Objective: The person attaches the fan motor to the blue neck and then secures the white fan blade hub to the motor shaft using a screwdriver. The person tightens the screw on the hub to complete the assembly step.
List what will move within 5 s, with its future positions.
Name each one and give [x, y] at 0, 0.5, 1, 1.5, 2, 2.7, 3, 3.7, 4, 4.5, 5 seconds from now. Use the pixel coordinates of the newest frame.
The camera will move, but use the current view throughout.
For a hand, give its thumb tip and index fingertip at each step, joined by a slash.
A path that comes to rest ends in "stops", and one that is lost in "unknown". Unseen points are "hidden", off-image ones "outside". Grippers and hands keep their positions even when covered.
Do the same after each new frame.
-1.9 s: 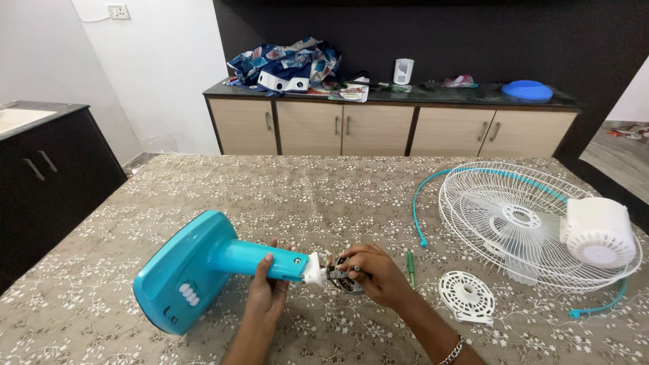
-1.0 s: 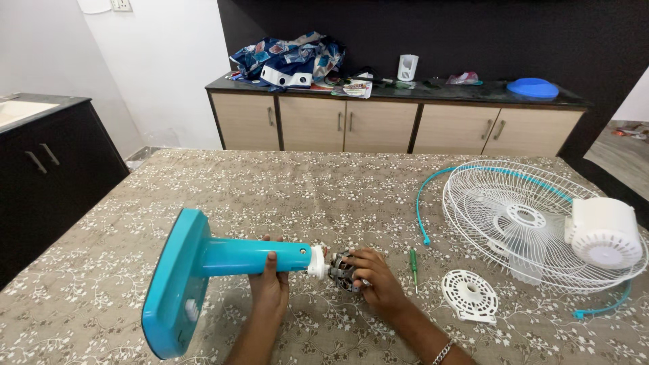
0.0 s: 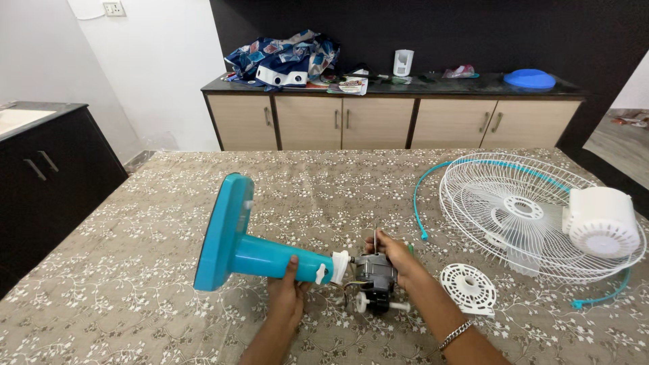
blue fan base with neck: [243, 250] [237, 263] [235, 254] [231, 265] [230, 257] [235, 248] [233, 251] [229, 254] [230, 254] [232, 252] [235, 248]
metal fan motor: [374, 281] [368, 278] [367, 278] [367, 278] [363, 280] stops
left hand: [292, 259]/[286, 256] [284, 259]/[284, 258] [282, 258]/[283, 257] [278, 261]/[282, 258] [277, 261]/[284, 254] [278, 260]/[281, 254] [278, 258]/[285, 253] [280, 259]/[293, 253] [281, 259]/[294, 253] [286, 259]/[293, 257] [288, 261]/[292, 259]
right hand: [378, 229]/[365, 241] [370, 239]/[365, 231] [361, 263]/[356, 247] [361, 271]/[367, 257] [358, 270]/[365, 254] [357, 270]/[365, 253] [357, 271]/[369, 255] [354, 272]/[370, 260] [355, 271]/[371, 260] [357, 265]/[365, 256] [357, 262]/[362, 248]

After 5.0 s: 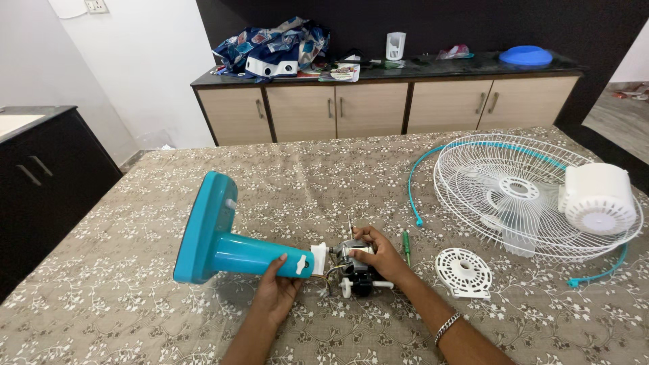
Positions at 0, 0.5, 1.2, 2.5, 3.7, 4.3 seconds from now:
right hand: [351, 253]/[356, 240] [352, 254]/[357, 240] [354, 254]/[358, 242] [343, 247]/[353, 216] [347, 258]/[349, 236] [360, 242]/[350, 232]

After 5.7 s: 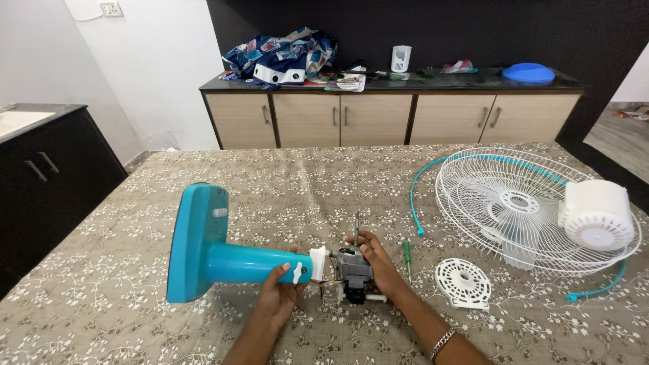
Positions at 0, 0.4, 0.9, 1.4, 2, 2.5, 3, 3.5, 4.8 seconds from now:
blue fan base with neck: [223, 257] [223, 256] [230, 248] [229, 249] [227, 249] [228, 246] [210, 244] [206, 245] [199, 276]
metal fan motor: [354, 273] [353, 271] [353, 271] [353, 270] [352, 265] [353, 267] [339, 235] [333, 249] [339, 254]
left hand: [288, 263]/[295, 249] [285, 260]/[287, 260] [288, 261]/[289, 256] [296, 267]/[279, 267] [283, 266]/[270, 273] [274, 252]/[278, 253] [243, 245]/[263, 239] [238, 236]/[256, 237] [338, 280]/[330, 237]
right hand: [363, 245]/[355, 233] [352, 257]/[356, 228] [356, 254]/[360, 231] [363, 238]/[359, 233] [370, 232]/[365, 244] [351, 231]/[346, 239] [342, 220]/[338, 209] [338, 256]/[334, 252] [341, 268]/[337, 261]

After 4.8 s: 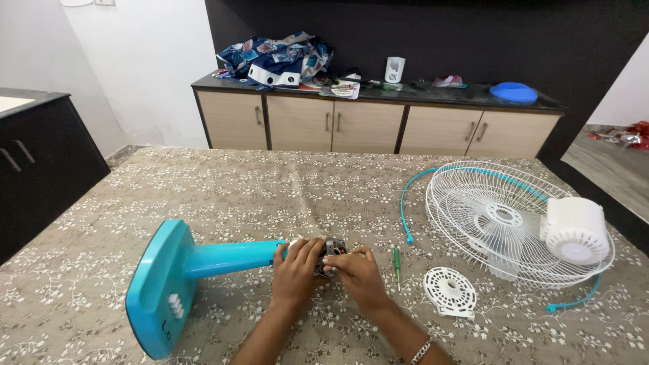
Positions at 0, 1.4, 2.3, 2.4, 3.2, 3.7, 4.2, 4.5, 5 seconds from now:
round white slotted plate: [449, 292] [396, 260] [327, 262] [325, 263] [334, 259] stops
left hand: [327, 281]/[321, 239] [331, 282]/[303, 238] [317, 265]/[297, 239] [317, 265]/[297, 239] [342, 292]/[317, 230] [329, 288]/[335, 240] [329, 296]/[334, 235] [319, 293]/[333, 249] [334, 271]/[333, 253]
right hand: [331, 270]/[327, 262] [390, 263]/[407, 253] [324, 275]/[348, 226] [327, 275]/[330, 251] [336, 257]/[332, 249] [339, 263]/[334, 254] stops

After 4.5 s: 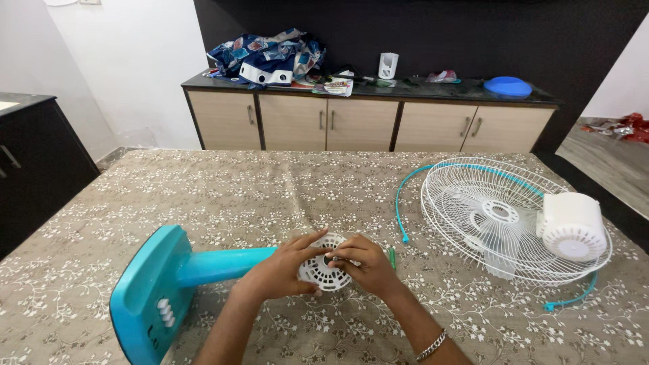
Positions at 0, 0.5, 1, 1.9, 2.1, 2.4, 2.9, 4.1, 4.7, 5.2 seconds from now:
left hand: [316, 297]/[329, 251] [331, 274]/[329, 255] [333, 272]/[332, 251] [333, 269]/[329, 256] [335, 269]/[330, 257] [333, 269]/[330, 258] [332, 271]/[331, 258] [335, 266]/[330, 259] stops
right hand: [334, 267]/[330, 258] [335, 269]/[331, 259] [335, 267]/[330, 257] [334, 268]/[330, 254] [332, 269]/[330, 257] [333, 270]/[330, 258] [333, 270]/[331, 258] [361, 240]/[358, 236] [425, 255]/[425, 251] [423, 272]/[427, 270]

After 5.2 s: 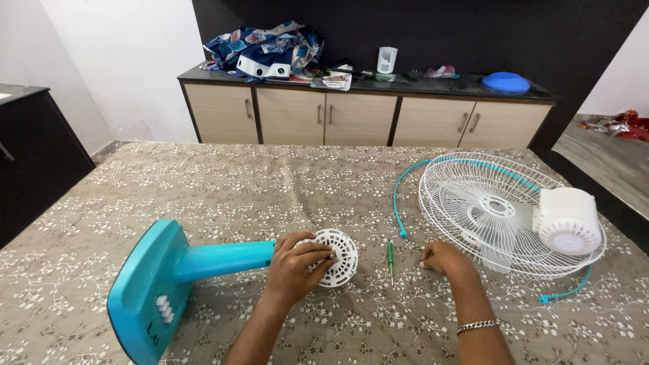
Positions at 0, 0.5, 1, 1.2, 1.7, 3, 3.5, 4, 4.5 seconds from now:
small screw: hidden hidden hidden hidden hidden [398, 263] [399, 238] [334, 247] [331, 246]
right hand: [421, 265]/[425, 263] [417, 263]/[421, 267] [403, 269]/[405, 260] [402, 266]/[404, 260] [408, 265]/[412, 262] [398, 265]/[403, 264] [396, 241]/[399, 244] [335, 246]/[332, 244] [333, 246]/[333, 243]

